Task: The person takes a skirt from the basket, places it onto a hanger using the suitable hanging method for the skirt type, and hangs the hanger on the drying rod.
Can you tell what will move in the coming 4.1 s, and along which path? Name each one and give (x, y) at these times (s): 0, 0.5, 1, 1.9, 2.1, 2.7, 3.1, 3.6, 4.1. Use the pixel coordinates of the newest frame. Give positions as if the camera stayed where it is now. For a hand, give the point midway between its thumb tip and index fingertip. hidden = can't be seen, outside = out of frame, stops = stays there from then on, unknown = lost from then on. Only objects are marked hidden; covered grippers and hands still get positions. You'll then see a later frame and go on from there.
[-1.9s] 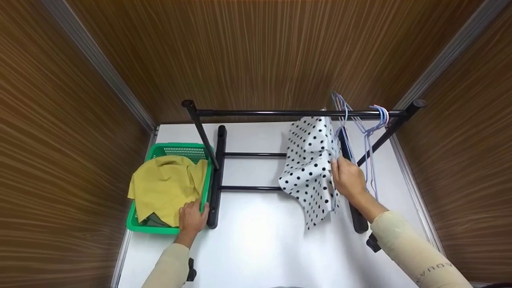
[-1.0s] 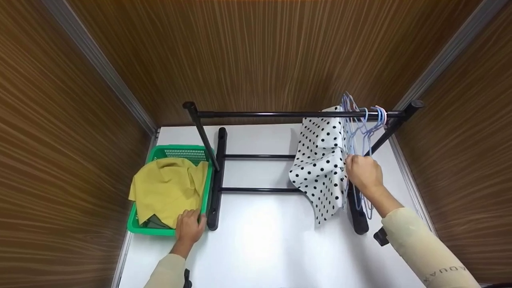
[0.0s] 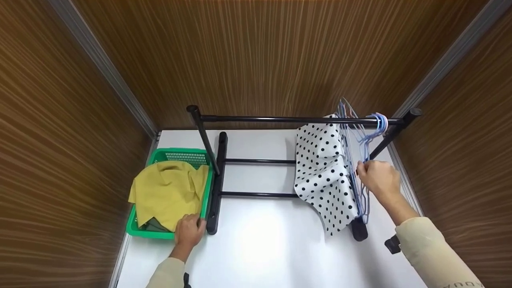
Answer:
mustard yellow skirt: (167, 192) (167, 192) (167, 192) (167, 192) (167, 192) (167, 192) (171, 202) (171, 202) (177, 198)
left hand: (206, 218) (208, 226) (207, 230) (202, 224) (188, 213) (172, 216) (172, 229) (158, 217) (165, 200)
right hand: (369, 167) (366, 125) (359, 114) (368, 113) stops

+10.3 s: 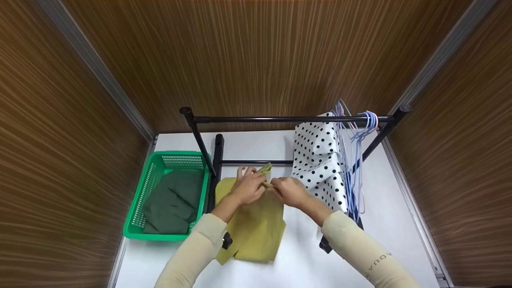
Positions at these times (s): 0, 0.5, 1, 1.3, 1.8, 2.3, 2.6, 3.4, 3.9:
mustard yellow skirt: (254, 219) (262, 217) (265, 216) (267, 216) (270, 218) (272, 217) (272, 217) (275, 213) (276, 212)
left hand: (269, 181) (270, 174) (264, 174) (266, 175) (270, 180) (261, 181) (254, 182) (243, 181) (239, 179)
right hand: (276, 185) (282, 176) (286, 176) (285, 176) (280, 181) (286, 182) (294, 182) (312, 177) (323, 176)

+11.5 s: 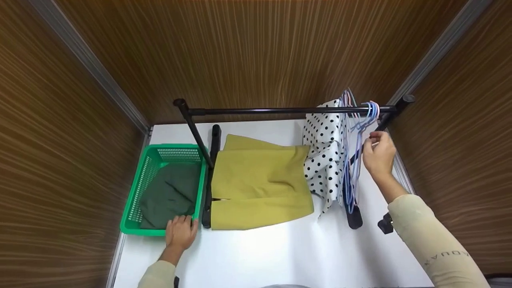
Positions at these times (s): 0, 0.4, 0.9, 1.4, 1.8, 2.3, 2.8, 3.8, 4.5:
pink wire hanger: (360, 157) (357, 155) (360, 157) (353, 159) (339, 159) (307, 166) (289, 171) (305, 172) (326, 175)
right hand: (375, 134) (366, 138) (369, 138) (359, 142) (338, 148) (302, 166) (292, 171) (309, 166) (328, 163)

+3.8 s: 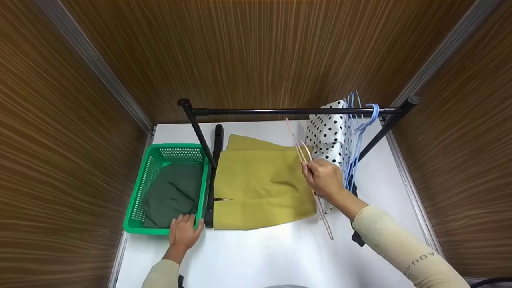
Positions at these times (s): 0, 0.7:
pink wire hanger: (309, 173) (329, 176)
right hand: (312, 166) (331, 164)

